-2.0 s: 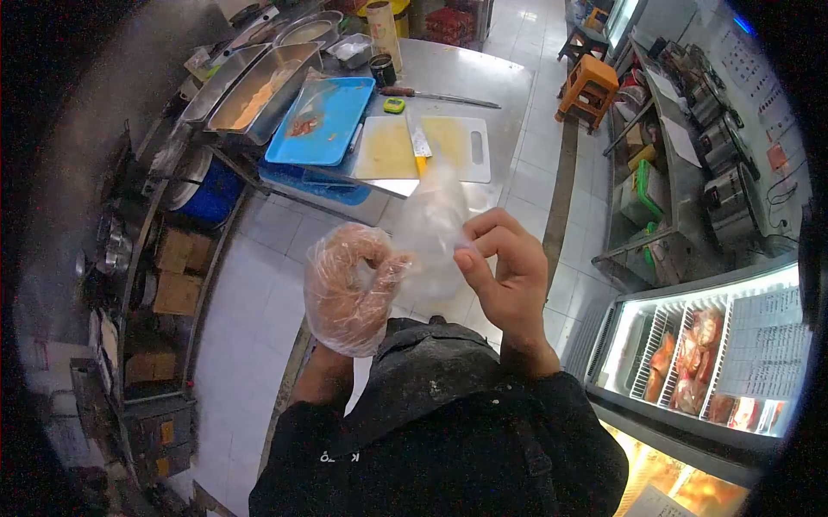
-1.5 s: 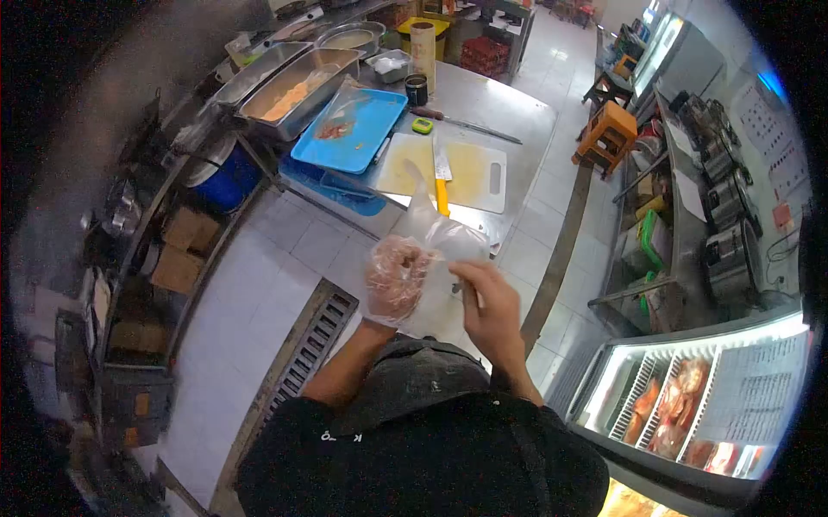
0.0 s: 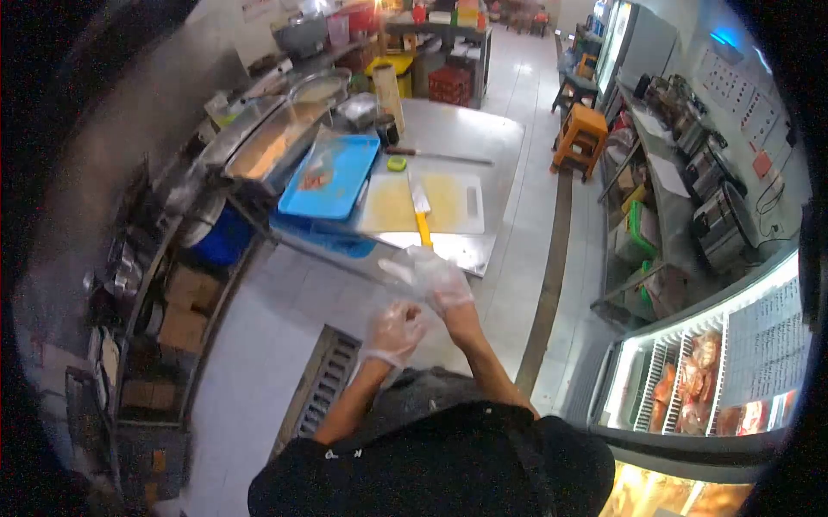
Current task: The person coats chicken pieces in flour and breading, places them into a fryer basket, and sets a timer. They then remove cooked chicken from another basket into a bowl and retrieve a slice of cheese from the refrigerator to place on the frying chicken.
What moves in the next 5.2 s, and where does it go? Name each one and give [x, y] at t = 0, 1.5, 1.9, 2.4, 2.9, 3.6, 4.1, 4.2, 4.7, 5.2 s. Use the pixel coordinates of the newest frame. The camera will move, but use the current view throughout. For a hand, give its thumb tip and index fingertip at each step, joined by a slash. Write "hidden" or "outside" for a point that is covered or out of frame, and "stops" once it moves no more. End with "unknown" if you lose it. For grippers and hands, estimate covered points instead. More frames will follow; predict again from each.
left hand: [427, 318]/[418, 315] [439, 327]/[437, 322] [441, 328]/[441, 326] [441, 330]/[437, 327] [439, 326]/[437, 324] [439, 330]/[434, 329] [435, 341]/[432, 336] [436, 341]/[433, 336] [444, 347]/[437, 343] [446, 346]/[437, 343]
right hand: [441, 296]/[440, 281] [434, 284]/[432, 273] [434, 278]/[427, 273] [418, 275]/[421, 271] [432, 265]/[429, 248] [416, 252]/[409, 238] [407, 262]/[413, 237] [417, 256]/[412, 237] [416, 270]/[424, 243] [417, 267]/[430, 237]

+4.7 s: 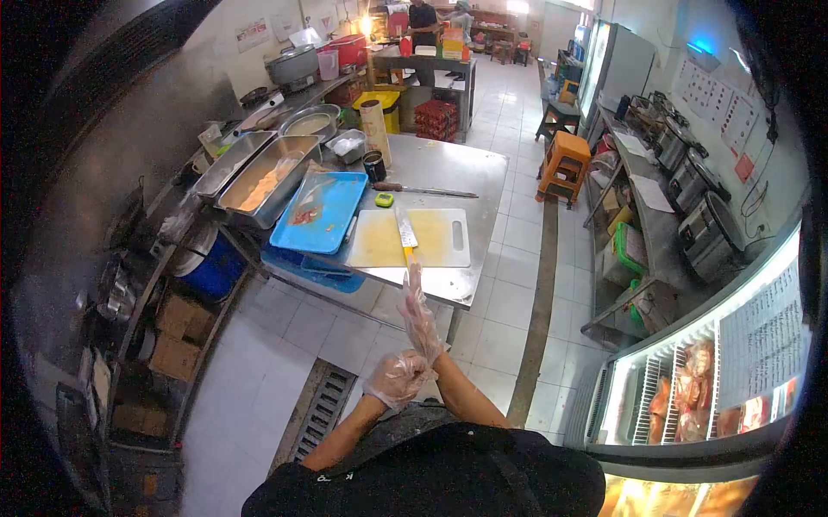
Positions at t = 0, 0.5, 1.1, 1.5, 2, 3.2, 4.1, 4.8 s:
left hand: [434, 376]/[427, 372] [435, 374]/[427, 371] [435, 373]/[424, 371] [435, 373]/[424, 371] [436, 373]/[429, 372] [416, 360]/[411, 359] [206, 483]/[198, 471] outside
right hand: [405, 303]/[411, 276] [405, 299]/[417, 271] [415, 294]/[418, 269] [416, 299]/[421, 276] [420, 298]/[428, 274] [453, 312]/[434, 298] [258, 491]/[253, 477] outside

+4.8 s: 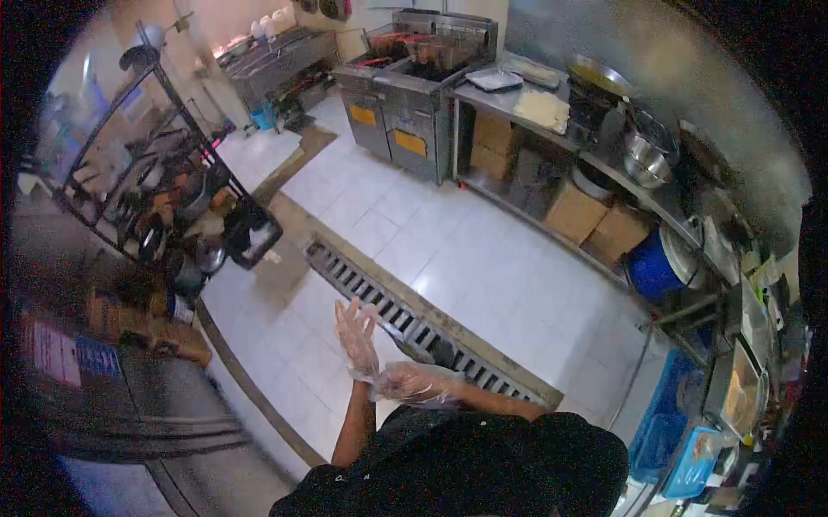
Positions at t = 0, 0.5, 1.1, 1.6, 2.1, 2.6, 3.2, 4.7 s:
left hand: [343, 325]/[347, 302] [320, 210]/[317, 204] [308, 106]/[315, 106] [313, 192]/[319, 195] [326, 131]/[330, 136] [324, 125]/[328, 128] [306, 128]/[310, 130] [317, 103]/[317, 109]
right hand: [389, 393]/[387, 392] [345, 252]/[350, 257] [336, 127]/[337, 136] [357, 97]/[358, 102] [363, 82]/[366, 91] [363, 82]/[369, 84] [375, 59]/[372, 61] [371, 66]/[368, 69]

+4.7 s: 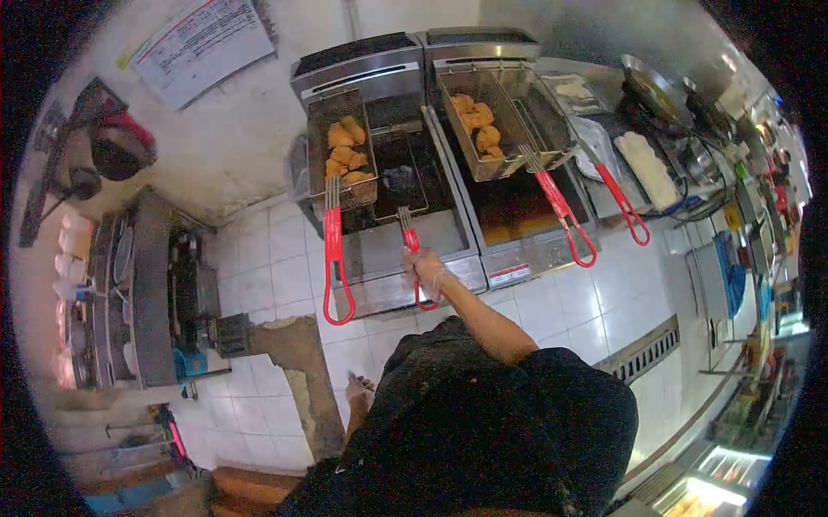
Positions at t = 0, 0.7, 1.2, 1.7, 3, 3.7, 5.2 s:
left hand: [350, 372]/[361, 379] [344, 349]/[356, 356] [369, 351]/[375, 359] [464, 330]/[468, 336] [575, 266]/[578, 262] [614, 219]/[612, 224] [614, 176]/[607, 171]
right hand: [410, 253]/[412, 264] [431, 271]/[440, 276] [454, 303]/[452, 300] [583, 351]/[576, 353] [683, 239]/[678, 238] [674, 232]/[675, 231] [693, 251]/[690, 253]

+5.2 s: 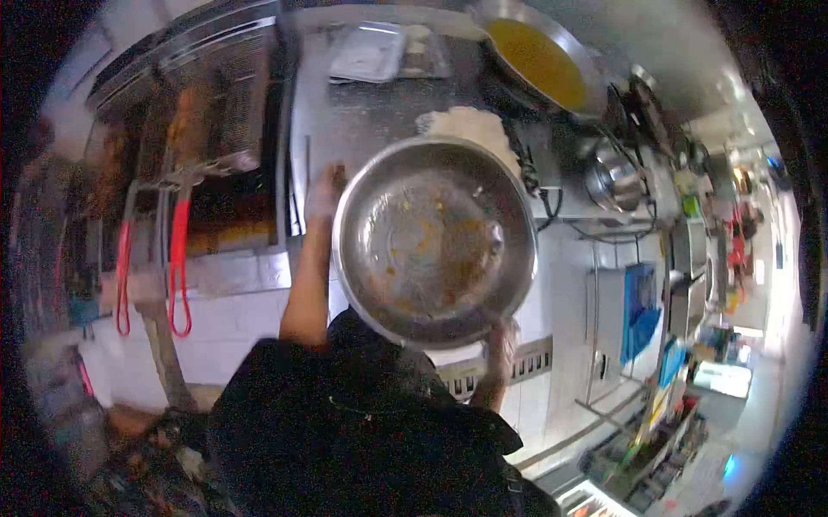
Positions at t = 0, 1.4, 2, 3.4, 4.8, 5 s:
large steel mixing bowl: [436, 242] [354, 167] stops
wire fryer basket with red handle: [185, 129] [173, 134] [146, 65] [434, 60] [155, 149] [155, 146]
left hand: [346, 180]/[341, 171] [192, 382]/[199, 383] [222, 376]/[225, 379] [214, 374]/[218, 378] [183, 376]/[187, 373] [163, 367]/[164, 367]
right hand: [492, 318]/[495, 315] [108, 231]/[111, 238] [103, 319]/[107, 315] [357, 299]/[365, 297] [126, 253]/[121, 247] [79, 276]/[82, 283]

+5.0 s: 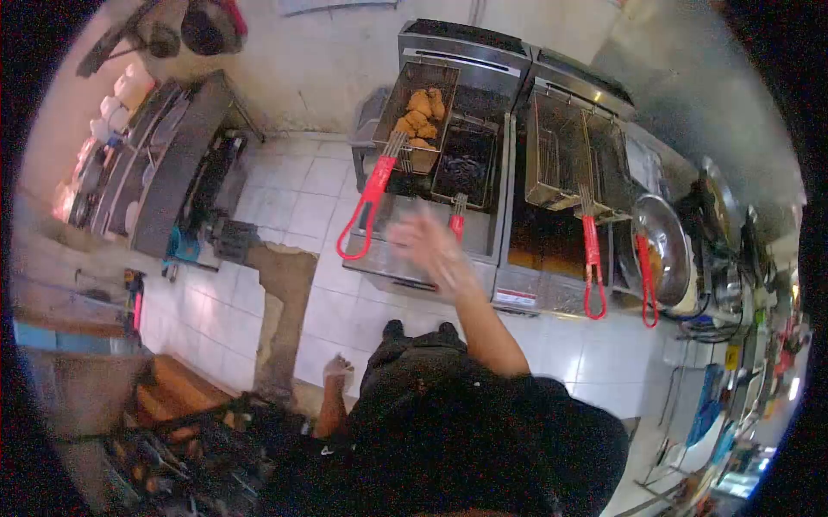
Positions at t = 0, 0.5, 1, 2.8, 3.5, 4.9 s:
wire fryer basket with red handle: [417, 119] [422, 70] [663, 141] [717, 149] [415, 104] [425, 120]
left hand: [340, 357]/[342, 359] [310, 362]/[313, 365] [340, 337]/[342, 340] [364, 348]/[363, 345] [334, 351]/[331, 352] [414, 291]/[424, 293]
right hand: [437, 208]/[412, 218] [402, 158]/[397, 160] [656, 313]/[646, 291] [699, 304]/[693, 301] [397, 154]/[393, 162] [502, 427]/[501, 426]

